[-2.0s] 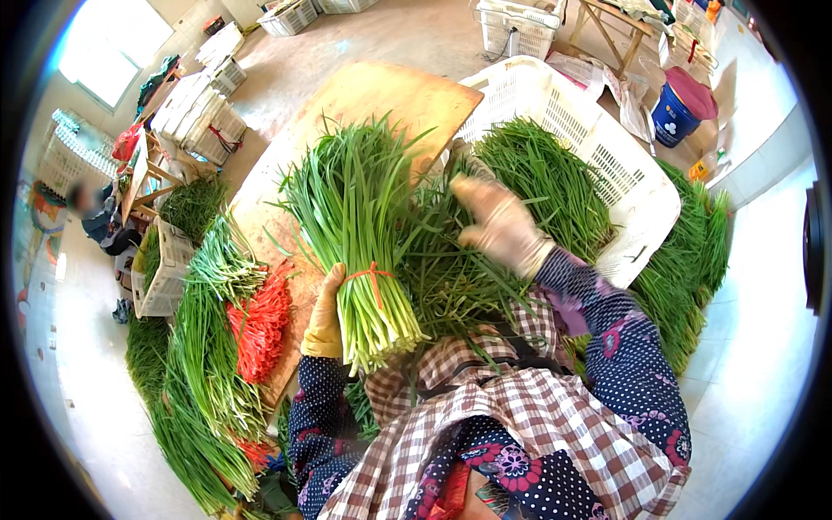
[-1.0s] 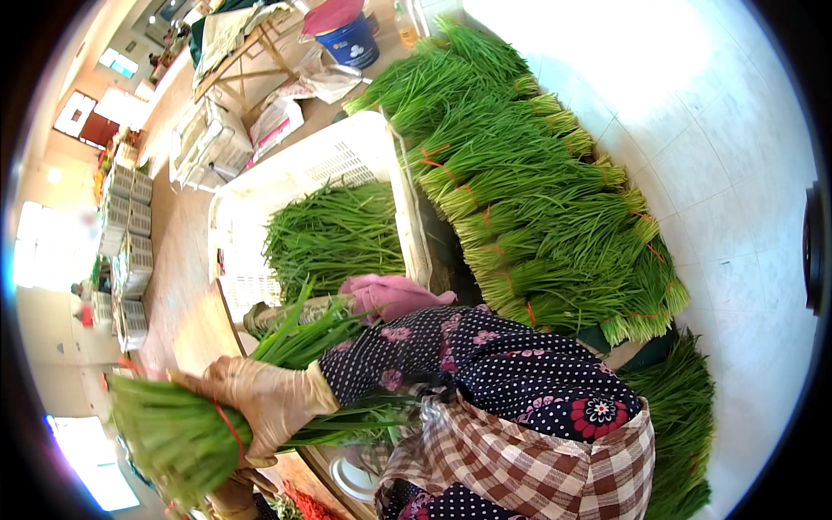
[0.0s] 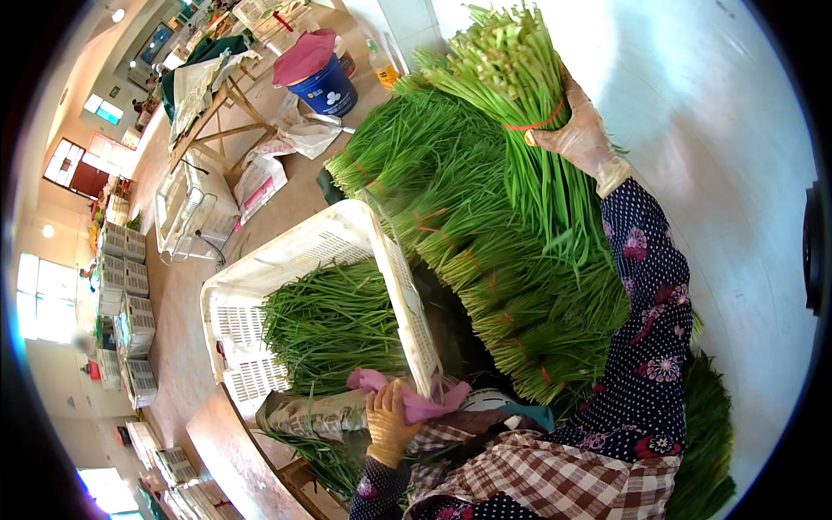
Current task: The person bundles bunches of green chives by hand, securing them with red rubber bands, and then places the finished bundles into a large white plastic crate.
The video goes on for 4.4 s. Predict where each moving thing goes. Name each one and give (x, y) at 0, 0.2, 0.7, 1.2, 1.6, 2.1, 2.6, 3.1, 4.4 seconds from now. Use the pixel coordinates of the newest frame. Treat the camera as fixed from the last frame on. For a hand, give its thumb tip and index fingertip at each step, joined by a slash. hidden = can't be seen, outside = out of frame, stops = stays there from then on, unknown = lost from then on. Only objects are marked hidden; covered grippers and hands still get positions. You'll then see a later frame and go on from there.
chive bundle tied with a red band: (536, 140) (504, 128) (463, 85) stops
loose bunch of green chives: hidden hidden hidden hidden hidden (331, 304) (331, 304) (335, 300) (313, 300)
left hand: (425, 419)/(396, 381) (431, 427)/(405, 393) (429, 425)/(424, 410) (427, 423)/(427, 403) (442, 424)/(423, 396) (446, 421)/(438, 402) (449, 423)/(445, 404) (445, 422)/(438, 404) (349, 320)/(332, 308)
right hand: (526, 134)/(554, 57) (467, 120)/(461, 52) (429, 205)/(410, 189) (438, 201)/(429, 176) (340, 278)/(326, 262) (399, 283)/(382, 249) (399, 290)/(390, 255) (394, 297)/(388, 263) (358, 302)/(366, 277)

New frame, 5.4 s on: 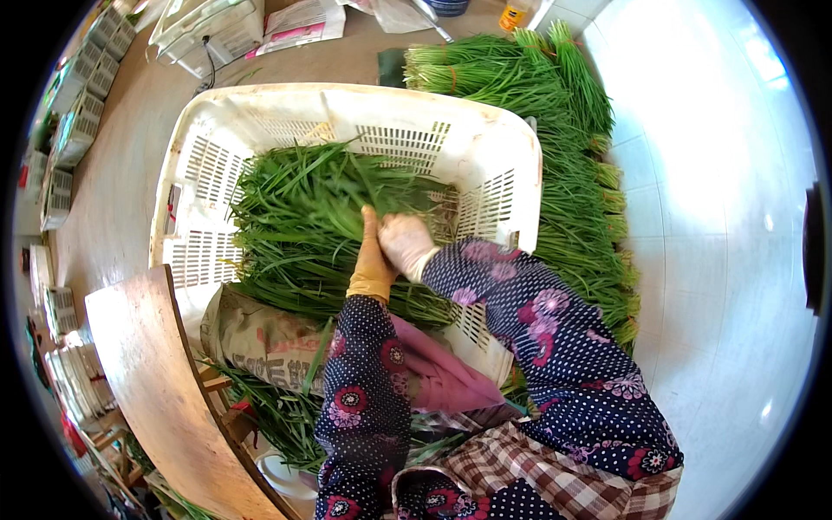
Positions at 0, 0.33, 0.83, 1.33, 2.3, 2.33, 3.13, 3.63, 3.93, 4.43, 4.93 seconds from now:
loose bunch of green chives: (348, 201) (342, 215) (340, 221) (341, 222) (287, 231) (272, 233) (222, 468) (232, 489) (237, 498) (229, 479) (247, 493)
left hand: (363, 210)/(397, 211) (380, 237)/(392, 237) (377, 250)/(380, 252) (378, 256)/(383, 259) (278, 289)/(291, 297) (258, 304)/(271, 312) (279, 505)/(274, 472) (291, 508)/(291, 497) (297, 506)/(299, 498) (284, 486)/(285, 468) (325, 474)/(329, 464)
right hand: (390, 234)/(375, 208) (391, 242)/(385, 222) (402, 251)/(408, 211) (394, 254)/(392, 215) (396, 249)/(388, 211) (395, 249)/(387, 211) (384, 216)/(383, 191) (253, 407)/(245, 411) (183, 429)/(177, 439) (254, 469)/(249, 482) (263, 438)/(251, 415)

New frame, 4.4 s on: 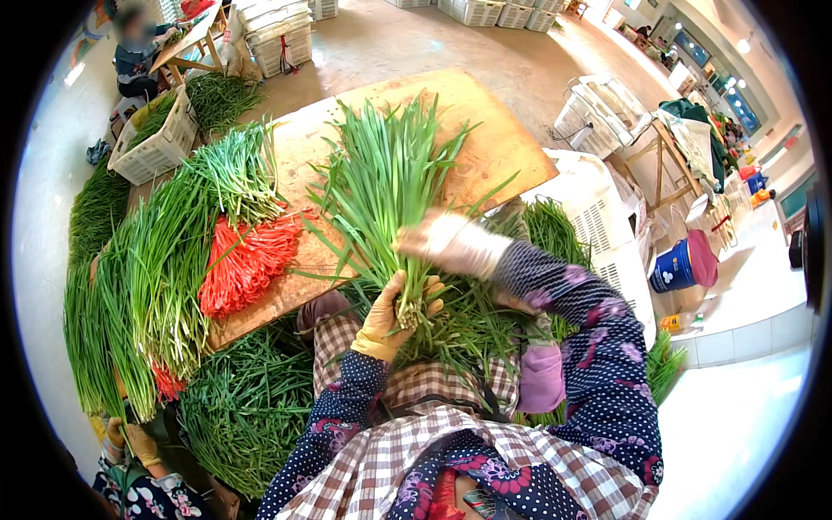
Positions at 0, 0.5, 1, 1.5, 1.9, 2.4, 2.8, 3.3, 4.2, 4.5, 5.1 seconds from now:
loose bunch of green chives: (394, 208) (394, 230) (397, 236) (403, 125) (387, 68) (375, 84) (340, 77) (335, 79) (260, 328) (287, 375) (221, 395)
left hand: (395, 275)/(419, 275) (435, 317)/(445, 319) (383, 280)/(381, 267) (404, 157)/(384, 129) (395, 37)/(383, 22) outside outside outside unknown
right hand: (427, 241)/(401, 233) (474, 251)/(472, 238) (420, 271)/(405, 260) (398, 179)/(411, 119) (366, 72)/(390, 35) (358, 42)/(360, 41) (389, 76)/(396, 21) (449, 46)/(421, 42) (385, 385)/(358, 349) (403, 394)/(389, 368) (382, 335)/(371, 321)

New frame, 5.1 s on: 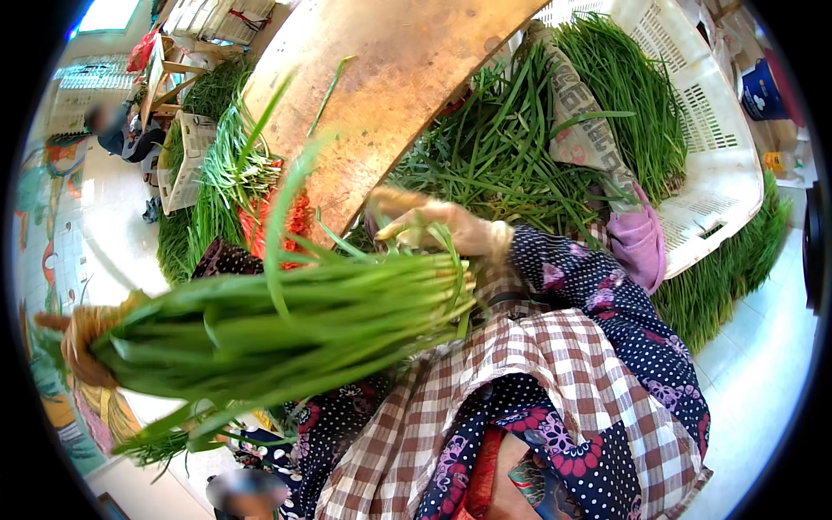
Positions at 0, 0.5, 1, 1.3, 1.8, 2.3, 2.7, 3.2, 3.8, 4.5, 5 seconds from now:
loose bunch of green chives: (273, 331) (305, 204) (352, 151) (355, 139) (362, 127) (370, 127) (376, 122) (382, 128) (388, 128) (394, 127) (404, 113)
left hand: (73, 354)/(39, 297) (117, 197)/(118, 175) (225, 89)/(232, 97) (241, 76)/(244, 80) (256, 51)/(264, 45) (257, 55)/(265, 59) (271, 50)/(279, 51) (268, 64)/(277, 61) (268, 74)/(278, 69) (266, 82)/(280, 74) (280, 75)/(288, 72)
right hand: (420, 229)/(403, 217) (485, 238)/(441, 259) (506, 173)/(493, 186) (499, 143)/(491, 141) (505, 132)/(496, 146) (524, 143)/(513, 149) (475, 170)/(476, 152) (473, 170)/(469, 161) (525, 169)/(514, 164) (535, 240)/(514, 210) (454, 164)/(442, 143)

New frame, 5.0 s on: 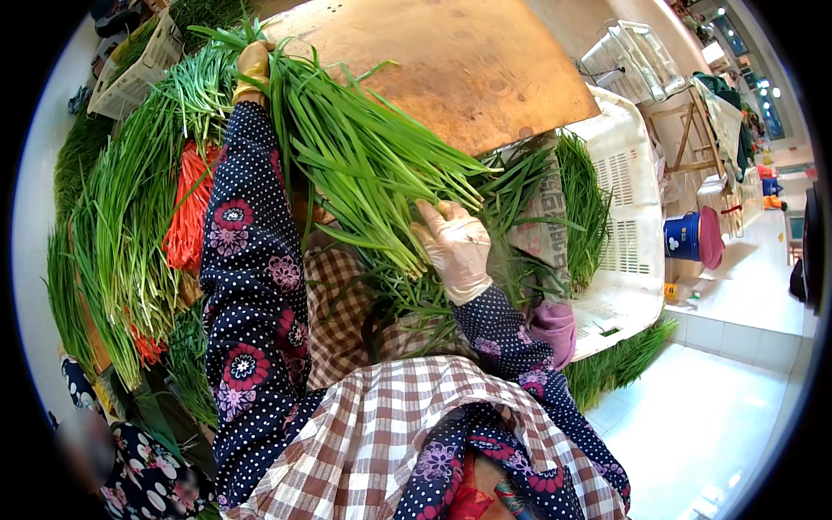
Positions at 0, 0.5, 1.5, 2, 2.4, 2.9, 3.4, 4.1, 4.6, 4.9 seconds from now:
loose bunch of green chives: (358, 146) (353, 149) (368, 138) (374, 133) (371, 128) (371, 125) (372, 138) (377, 134) (373, 138) (369, 137)
left hand: (262, 43)/(270, 45) (260, 43)/(268, 46) (261, 51)/(266, 54) (271, 62)/(266, 66) (272, 67)/(268, 70) (275, 71)/(268, 72) (279, 63)/(276, 66) (276, 55)/(270, 63) (260, 50)/(270, 52) (273, 40)/(281, 42)
right hand: (423, 225)/(423, 201) (423, 228)/(425, 222) (491, 210)/(487, 208) (407, 230)/(397, 208) (413, 240)/(402, 227) (416, 236)/(413, 231) (497, 291)/(493, 283) (369, 285)/(383, 249) (469, 293)/(460, 299) (483, 312)/(476, 299)

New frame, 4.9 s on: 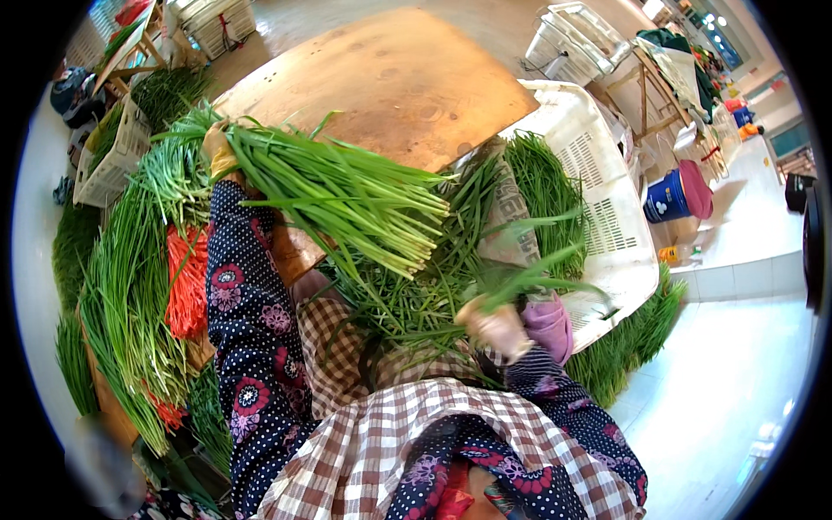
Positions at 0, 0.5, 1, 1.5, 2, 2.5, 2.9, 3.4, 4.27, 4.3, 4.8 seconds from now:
loose bunch of green chives: (331, 188) (311, 200) (294, 211) (291, 210) (288, 214) (285, 207) (290, 214) stops
left hand: (226, 120)/(232, 120) (207, 113)/(220, 94) (197, 107)/(217, 85) (204, 96)/(224, 77) (204, 102)/(222, 83) (205, 97)/(225, 79) (208, 100)/(228, 81) (209, 98)/(231, 79) (216, 97)/(237, 80) (216, 98)/(237, 80) (208, 107)/(225, 92)
right hand: (468, 326)/(460, 316) (483, 197)/(482, 188) (435, 200)/(426, 204) (423, 195)/(429, 183) (463, 224)/(462, 228) (414, 251)/(392, 234) (455, 304)/(450, 295) (399, 252)/(387, 250) (457, 282)/(453, 275) (454, 276)/(451, 263) (465, 272)/(459, 259)

